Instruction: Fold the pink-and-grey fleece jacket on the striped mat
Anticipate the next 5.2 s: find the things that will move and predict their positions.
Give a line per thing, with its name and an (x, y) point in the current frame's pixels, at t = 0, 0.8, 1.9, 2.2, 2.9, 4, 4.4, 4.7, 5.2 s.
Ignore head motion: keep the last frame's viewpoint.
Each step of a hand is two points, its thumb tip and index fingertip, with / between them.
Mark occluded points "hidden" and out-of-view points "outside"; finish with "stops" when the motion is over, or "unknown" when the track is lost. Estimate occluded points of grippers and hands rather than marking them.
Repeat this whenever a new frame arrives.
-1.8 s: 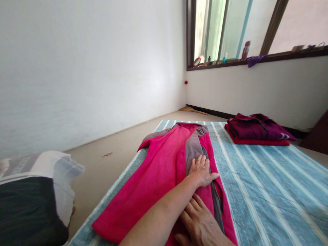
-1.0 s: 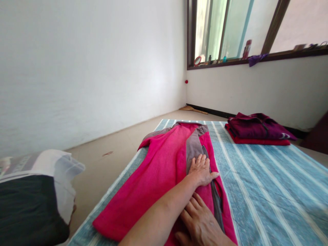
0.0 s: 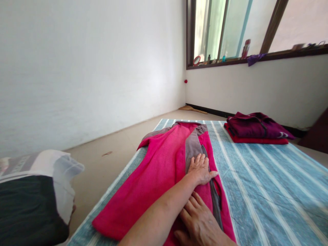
right hand: (174, 239)/(170, 206) (175, 238)/(170, 205) (174, 239)/(170, 203) (174, 237)/(170, 203) (173, 237)/(171, 203) (169, 228)/(172, 202) (175, 214)/(177, 204) (176, 215)/(179, 208) (176, 213)/(180, 207)

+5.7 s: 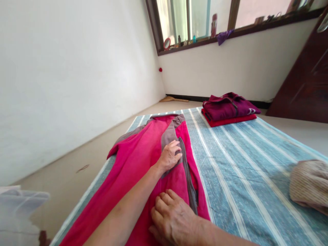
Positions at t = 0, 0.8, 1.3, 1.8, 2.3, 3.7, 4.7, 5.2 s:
pink-and-grey fleece jacket: (150, 172) (149, 173) (149, 173) (149, 174) (149, 174) (146, 185) (148, 178) (149, 175)
left hand: (180, 153)/(182, 152) (182, 158)/(184, 161) (181, 156)/(183, 159) (184, 159)/(185, 158) (180, 155)/(182, 158) (132, 193)/(138, 185) (184, 160)/(187, 163) (184, 161)/(187, 163)
right hand: (149, 231)/(155, 220) (149, 232)/(155, 221) (149, 231)/(156, 221) (149, 231)/(155, 219) (149, 231)/(155, 220) (153, 232)/(154, 228) (151, 232)/(156, 223) (150, 231)/(156, 222)

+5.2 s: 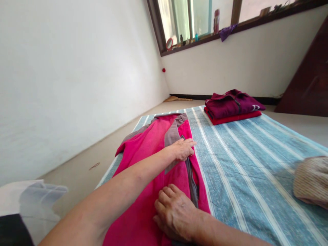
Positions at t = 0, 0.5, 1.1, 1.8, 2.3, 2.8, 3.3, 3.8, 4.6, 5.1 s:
pink-and-grey fleece jacket: (153, 170) (153, 170) (152, 172) (153, 177) stops
left hand: (186, 158)/(189, 159) (185, 156)/(187, 158) (185, 155)/(188, 154) (187, 156)/(189, 159) (193, 159)/(192, 156) (180, 156)/(183, 152) (183, 164)/(186, 159) stops

